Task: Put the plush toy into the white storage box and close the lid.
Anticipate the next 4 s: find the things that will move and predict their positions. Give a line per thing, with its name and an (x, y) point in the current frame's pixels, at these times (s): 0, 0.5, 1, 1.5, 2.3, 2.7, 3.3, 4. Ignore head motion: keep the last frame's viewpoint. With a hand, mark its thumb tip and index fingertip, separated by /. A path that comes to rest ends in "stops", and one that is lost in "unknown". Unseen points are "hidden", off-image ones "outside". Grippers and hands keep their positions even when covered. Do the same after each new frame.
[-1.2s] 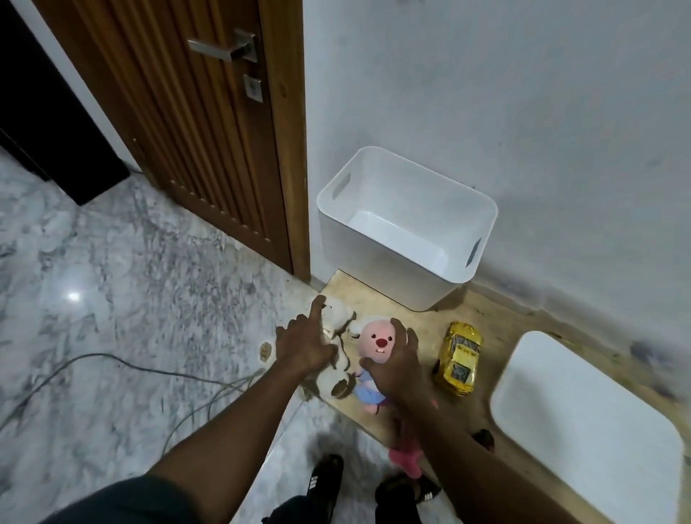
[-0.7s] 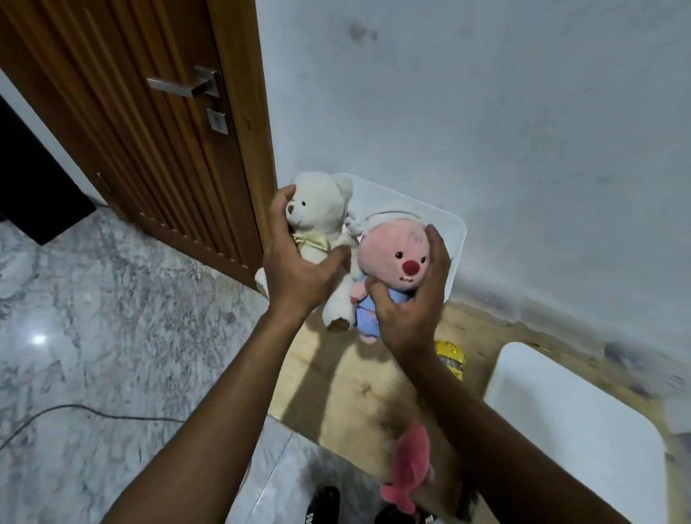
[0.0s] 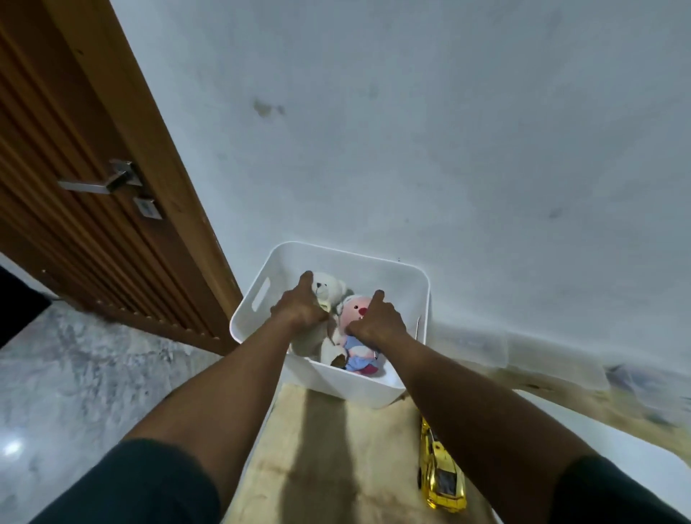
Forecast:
white teddy bear: (323, 313) (318, 339) stops
pink plush doll in blue outfit: (360, 330) (375, 348) stops
pink fish plush: outside outside outside outside (357, 296) (324, 322) (332, 325) (342, 330)
small black toy: outside outside outside outside (416, 326) (363, 330) (360, 347) (360, 347)
white box lid: (605, 459) (605, 459) (605, 459) (605, 459) (605, 459) (605, 459) (605, 459) (590, 502)
left hand: (331, 311)/(309, 270) (357, 302)/(350, 291) outside/(437, 522) outside (382, 312)/(363, 260) (340, 313)/(331, 276) (415, 293)/(407, 283) (552, 455)/(515, 418)
right hand: (347, 325)/(374, 297) (367, 307)/(371, 301) (493, 520)/(492, 512) outside (400, 328)/(421, 286) (352, 326)/(365, 302) (462, 306)/(463, 299) outside

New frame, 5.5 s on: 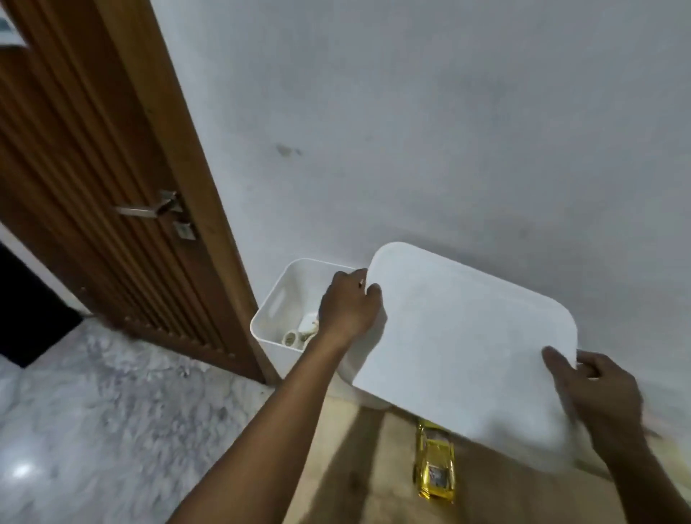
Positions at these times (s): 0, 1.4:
white box lid: (464, 351) (348, 318)
left hand: (372, 285)/(375, 284) (279, 287)/(292, 281)
right hand: (545, 350)/(562, 360) (415, 312)/(424, 311)

